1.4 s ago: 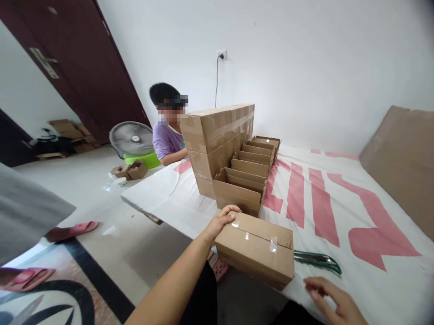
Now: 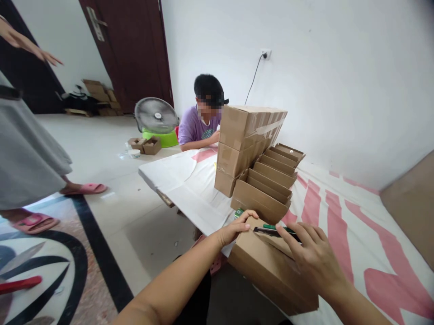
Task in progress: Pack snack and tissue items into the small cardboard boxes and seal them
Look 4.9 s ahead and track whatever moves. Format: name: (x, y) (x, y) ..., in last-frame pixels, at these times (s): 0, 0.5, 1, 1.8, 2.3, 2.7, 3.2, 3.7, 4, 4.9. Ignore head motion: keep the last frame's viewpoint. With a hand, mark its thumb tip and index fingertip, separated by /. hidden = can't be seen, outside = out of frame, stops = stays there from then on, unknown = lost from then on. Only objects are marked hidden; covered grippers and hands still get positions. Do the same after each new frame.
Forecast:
green utility knife: (278, 232) (286, 245) (317, 264) (356, 284) (335, 298) (350, 312) stops
right hand: (293, 239)/(278, 227) (302, 255)/(284, 243) (347, 283)/(320, 264) (366, 298)/(361, 280) (343, 292)/(340, 281) (310, 267)/(301, 263) (310, 262)/(291, 249) (308, 263)/(292, 253) (306, 259)/(291, 251) (307, 258)/(299, 260)

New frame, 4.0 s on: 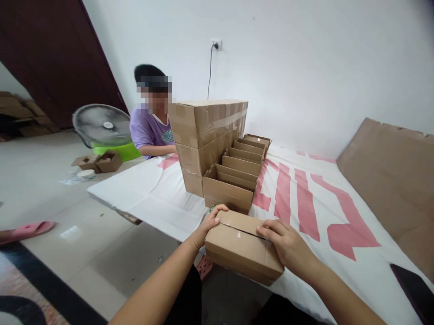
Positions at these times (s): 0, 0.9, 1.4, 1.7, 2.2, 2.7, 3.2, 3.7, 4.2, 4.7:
small taped cardboard box: (244, 245) (244, 245) (244, 243) (242, 239) (239, 238) stops
scrap of clear tape: hidden (268, 237) (298, 264) outside outside outside outside hidden hidden hidden
right hand: (271, 235)/(258, 232) (271, 234)/(265, 238) (299, 266)/(300, 273) outside outside outside outside outside outside (368, 310)/(358, 305)

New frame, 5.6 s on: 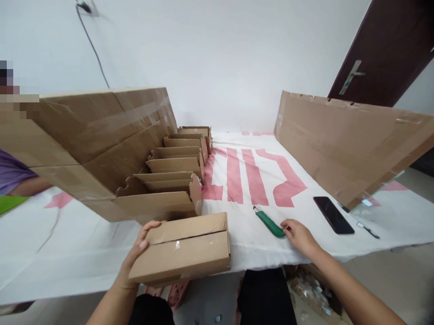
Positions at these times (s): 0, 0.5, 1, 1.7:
right hand: (286, 229)/(280, 228) (286, 230)/(279, 231) (285, 230)/(281, 235) (306, 258)/(301, 256)

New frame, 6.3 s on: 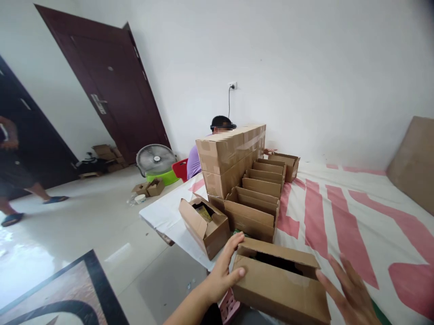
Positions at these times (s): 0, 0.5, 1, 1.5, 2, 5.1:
small taped cardboard box: (279, 280) (272, 276) (270, 280) (272, 283) (262, 267) (238, 250)
small open cardboard box: (251, 215) (251, 215) (251, 215) (251, 215) (251, 215) (262, 186)
left hand: (242, 269)/(243, 237) (236, 259)/(242, 247) (221, 256)/(240, 247) (250, 292)/(253, 298) (231, 270)/(232, 273) unknown
right hand: (308, 313)/(311, 267) (291, 302)/(285, 254) (302, 309)/(296, 306) outside/(296, 310) (315, 319)/(318, 303) (269, 200)/(285, 185)

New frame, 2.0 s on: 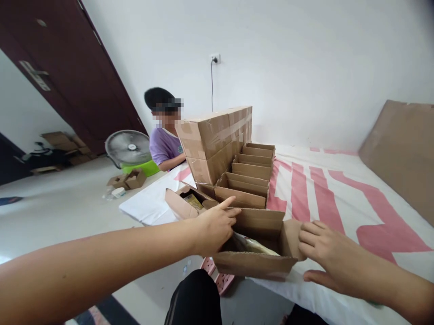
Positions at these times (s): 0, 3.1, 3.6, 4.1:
small taped cardboard box: (254, 244) (230, 232) (230, 232) (256, 258)
small open cardboard box: (241, 191) (251, 170) stops
right hand: (303, 279)/(305, 267) (258, 184)/(273, 169) (259, 183)/(268, 170) (248, 228)/(249, 227)

